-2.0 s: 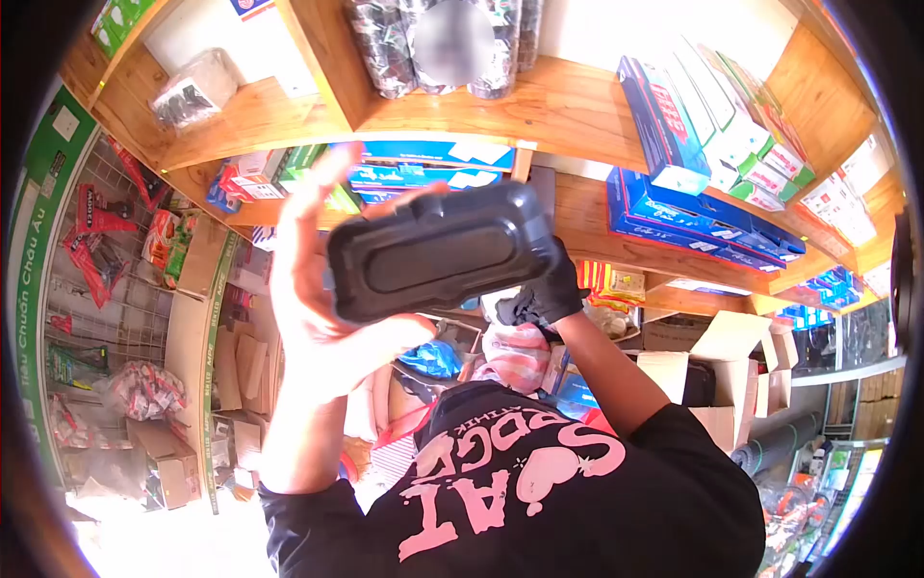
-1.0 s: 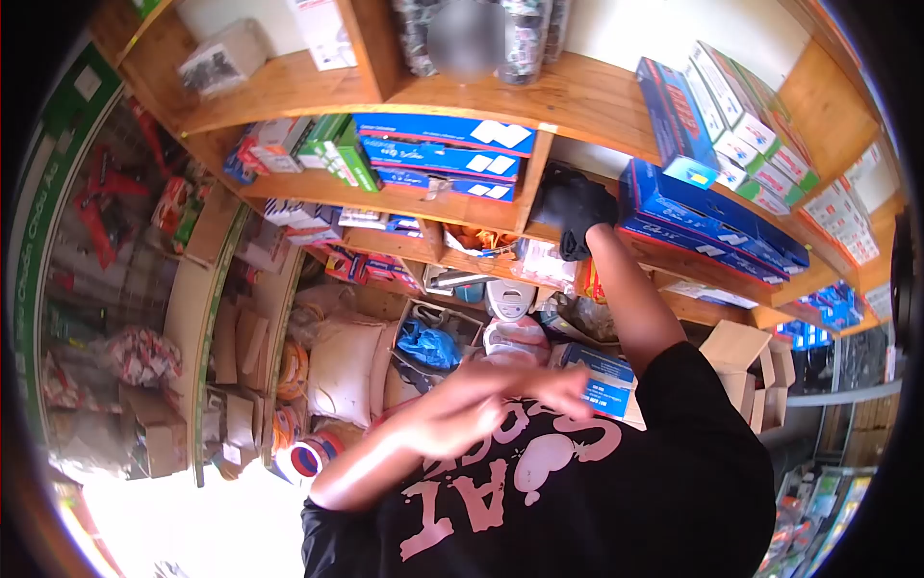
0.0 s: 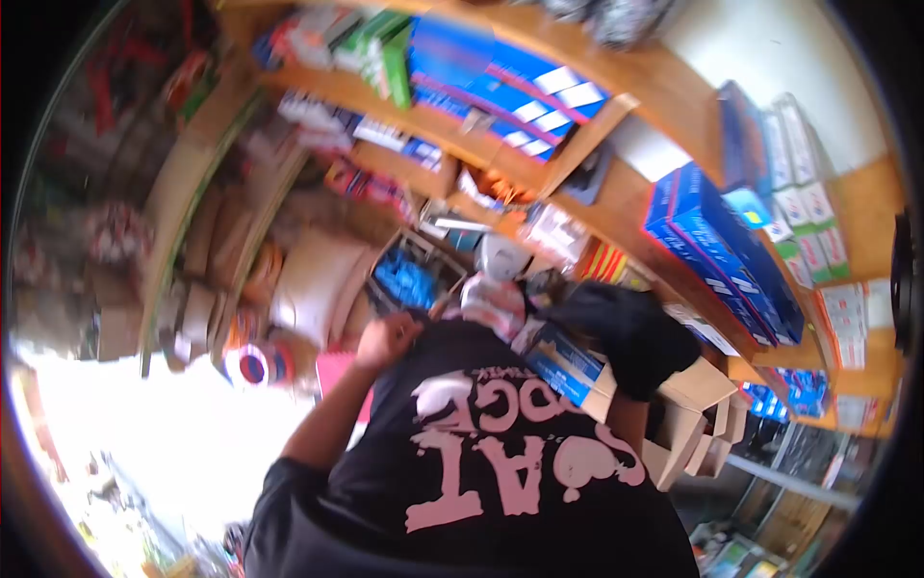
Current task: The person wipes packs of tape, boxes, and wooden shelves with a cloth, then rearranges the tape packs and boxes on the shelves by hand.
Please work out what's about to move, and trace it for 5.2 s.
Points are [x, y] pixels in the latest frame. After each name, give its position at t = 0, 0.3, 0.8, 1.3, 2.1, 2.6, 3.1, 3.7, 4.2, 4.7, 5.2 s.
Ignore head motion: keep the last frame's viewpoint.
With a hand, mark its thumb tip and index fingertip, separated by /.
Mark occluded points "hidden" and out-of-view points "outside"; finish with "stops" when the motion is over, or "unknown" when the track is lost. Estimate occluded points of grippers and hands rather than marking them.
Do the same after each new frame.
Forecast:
black cloth: [632, 332] [724, 307] [744, 174] [692, 45] [663, 46] [634, 42] [609, 20] [394, 161] [410, 188] [390, 149] [263, 95]
wrapped pack of black tape rolls: [628, 20] [628, 20] [628, 20] [628, 20] [628, 20] outside outside [453, 136] [367, 173] [351, 224] [278, 174]
left hand: [416, 329]/[413, 329] [351, 346]/[353, 340] [351, 420]/[365, 424] [345, 382]/[360, 384] [66, 155]/[52, 167] unknown
right hand: [620, 315]/[607, 310] [745, 291]/[706, 245] [783, 162]/[777, 133] [692, 2]/[724, 11] [664, 17]/[697, 15] [641, 16]/[673, 8] outside [482, 127]/[456, 113] [403, 184]/[399, 170] [333, 183]/[346, 127] [248, 84]/[285, 57]

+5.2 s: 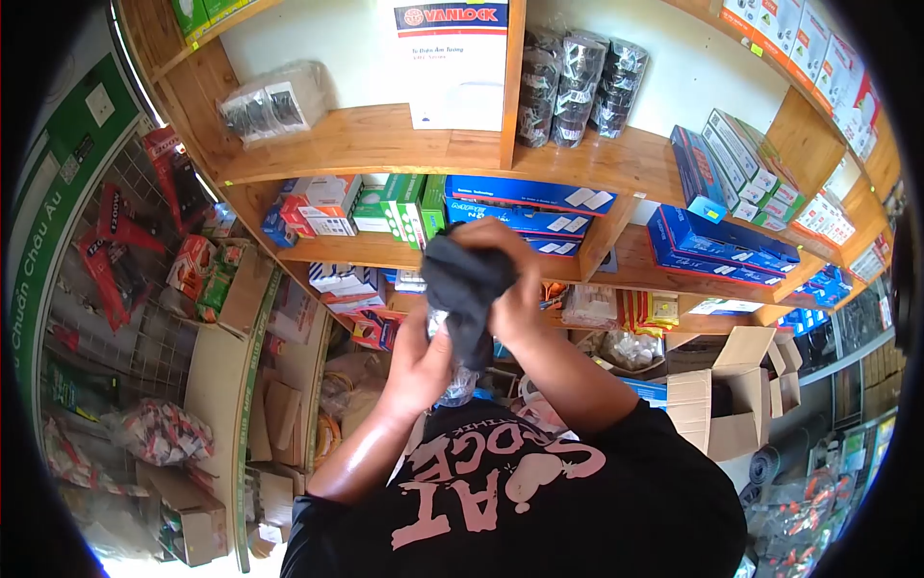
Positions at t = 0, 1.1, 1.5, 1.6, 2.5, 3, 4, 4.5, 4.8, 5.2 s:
black cloth: [466, 286] [387, 310] [400, 337] [409, 354] [378, 329] [391, 348] [504, 405] [593, 396] [646, 343] [601, 331]
wrapped pack of black tape rolls: [453, 347] [356, 270] [384, 301] [392, 314] [342, 291] [318, 312] [286, 97] [365, 71] stops
left hand: [454, 320]/[453, 293] [326, 303]/[356, 259] [390, 343]/[388, 282] [399, 359]/[391, 294] [305, 302]/[349, 276] [246, 296]/[309, 267] [286, 75]/[260, 56] [373, 47]/[349, 35] [391, 28]/[377, 11] [597, 65]/[592, 37]
right hand: [457, 279]/[460, 249] [386, 318]/[397, 251] [407, 309]/[422, 261] [399, 326]/[417, 290] [355, 337]/[369, 289] [365, 364]/[380, 321] [505, 393]/[494, 381] [589, 405]/[597, 384] [622, 347]/[627, 321] [607, 344]/[598, 312]

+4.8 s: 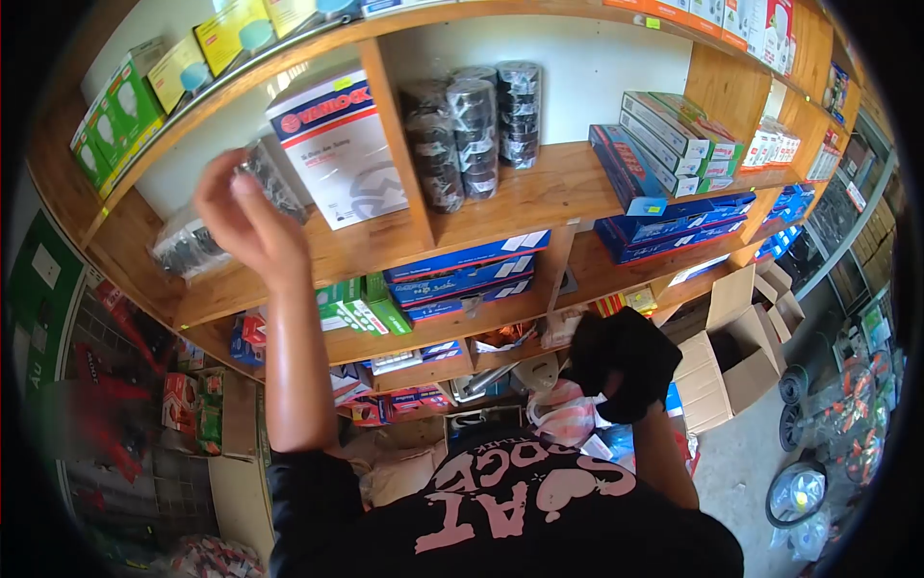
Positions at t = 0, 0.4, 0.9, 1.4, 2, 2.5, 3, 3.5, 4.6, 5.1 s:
black cloth: [624, 361] [577, 365] [657, 237] [575, 183] [528, 217] [523, 272] [428, 351] [369, 379] [408, 455] [416, 471]
wrapped pack of black tape rolls: [474, 137] [481, 143] [507, 128] [525, 138] [476, 133] [474, 182] [382, 262] [351, 308] [352, 415] [356, 419]
left hand: [258, 169]/[241, 152] [485, 109]/[471, 80] [550, 142]/[502, 89] [542, 147]/[514, 106] [507, 183]/[462, 150] [485, 229]/[460, 187] [379, 326]/[383, 288] [349, 373]/[356, 339] [323, 480]/[349, 423] [359, 488]/[363, 418]
right hand: [602, 374]/[599, 346] [586, 375]/[567, 347] [660, 235]/[664, 195] [568, 183]/[590, 120] [512, 214]/[508, 168] [497, 287]/[499, 238] [409, 362]/[410, 308] [357, 388]/[358, 347] [361, 462]/[368, 411] [363, 455]/[369, 421]

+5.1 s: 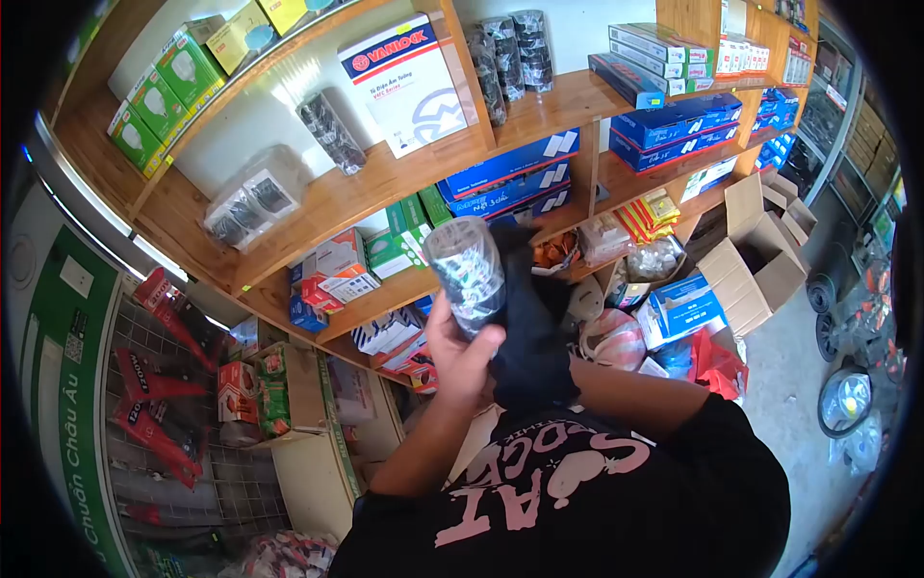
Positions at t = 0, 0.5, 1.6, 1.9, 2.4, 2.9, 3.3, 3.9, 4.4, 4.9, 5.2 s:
black cloth: [530, 318] [514, 324] [659, 156] [644, 112] [562, 122] [638, 49] [622, 119] [581, 153] [541, 195] [491, 238] [447, 251]
wrapped pack of black tape rolls: [468, 275] [386, 252] [309, 145] stops
wrapped pack of black tape rolls: [489, 90] [489, 90] [489, 90] [493, 69] [513, 74] [556, 103] [589, 118] [548, 150] [501, 189] [453, 265] [422, 264]
left hand: [489, 326]/[474, 271] [361, 258]/[357, 216] [496, 90]/[459, 54] [516, 81]/[487, 40] [531, 90]/[515, 60] [588, 82]/[522, 64] [618, 127]/[560, 91] [571, 152]/[526, 136] [530, 197]/[476, 173] [451, 274]/[410, 242] [416, 296]/[393, 261]
right hand: [477, 313]/[477, 281] [479, 340]/[466, 296] [633, 160]/[629, 140] [618, 109]/[616, 102] [570, 119]/[560, 104] [650, 51]/[618, 30] [607, 98]/[596, 91] [582, 184]/[559, 146] [553, 188]/[507, 176] [491, 271]/[459, 242] [454, 276]/[427, 239]

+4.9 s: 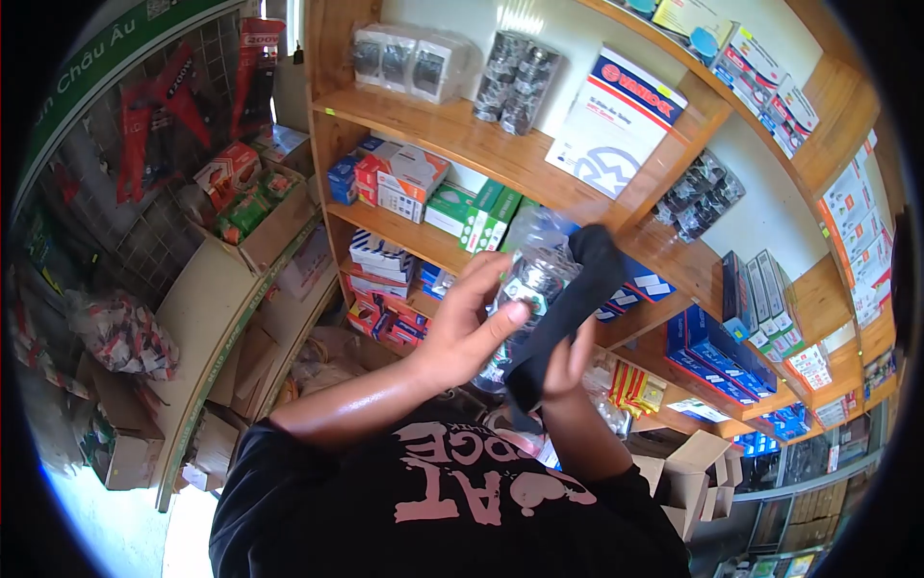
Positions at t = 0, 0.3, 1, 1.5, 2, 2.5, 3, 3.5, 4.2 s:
black cloth: [570, 311] [535, 284] [460, 351] [466, 379] [500, 374] [631, 435] [707, 380] [711, 366] [700, 401]
wrapped pack of black tape rolls: [523, 296] [504, 269] [446, 292] [451, 315] [520, 186] [469, 67] [447, 67] [490, 79] [490, 79]
wrapped pack of black tape rolls: [681, 188] [681, 188] [681, 188] [681, 188] [681, 188] [681, 188] [681, 188] [681, 188] [686, 165]
left hand: [523, 307]/[515, 243] [478, 290]/[487, 241] [429, 297]/[456, 251] [408, 352]/[446, 285] [556, 234]/[531, 165] [496, 73]/[469, 50] [472, 68]/[440, 45] [717, 215]/[731, 176] [692, 196]/[696, 150]
right hand: [543, 332]/[545, 285] [521, 309]/[530, 257] [457, 332]/[471, 287] [471, 351]/[470, 307] [501, 336]/[492, 311] [650, 422]/[642, 408] [719, 374]/[714, 356] [722, 361]/[721, 342] [708, 392]/[707, 382]

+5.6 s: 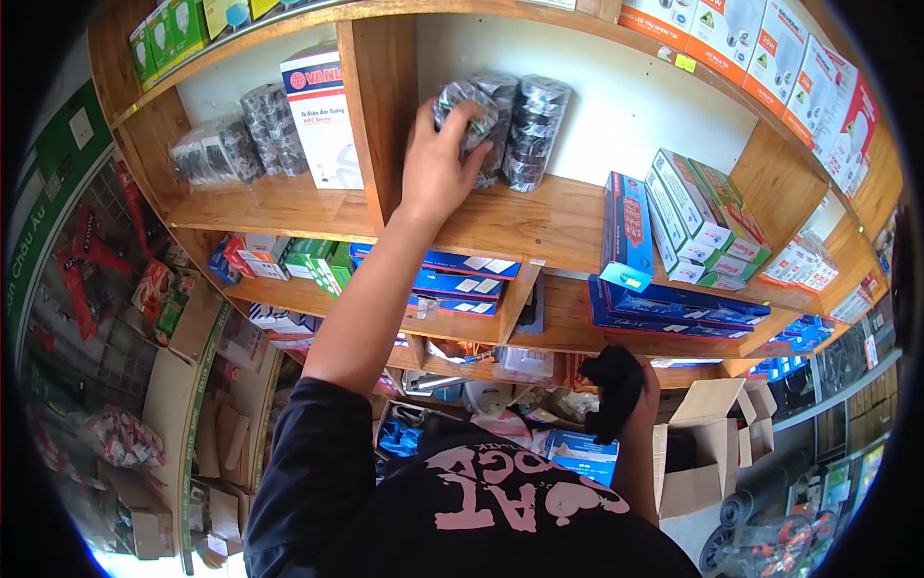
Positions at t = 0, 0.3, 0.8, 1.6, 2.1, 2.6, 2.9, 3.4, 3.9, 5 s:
black cloth: [614, 387] [621, 323] [498, 199] [518, 196] [541, 199] [508, 222] [596, 188] [486, 214] [381, 290] [210, 386]
wrapped pack of black tape rolls: [465, 123] [486, 156] [479, 142] [474, 176] [479, 172] [480, 162] [466, 182] [453, 214] [359, 297] [172, 349]
left hand: [486, 145]/[476, 109] [508, 193]/[495, 150] [489, 168]/[468, 105] [478, 167]/[451, 98] [507, 177]/[462, 87] [507, 175]/[458, 79] [490, 161]/[461, 120] [478, 187]/[463, 159] [361, 314]/[342, 262] [147, 370]/[146, 341]
right hand: [621, 368]/[616, 354] [630, 312]/[636, 273] [495, 146]/[499, 121] [504, 154]/[483, 121] [508, 165]/[495, 117] [504, 179]/[511, 119] [640, 157]/[654, 126] [479, 260]/[492, 179] [376, 346]/[381, 252] [206, 379]/[204, 337]

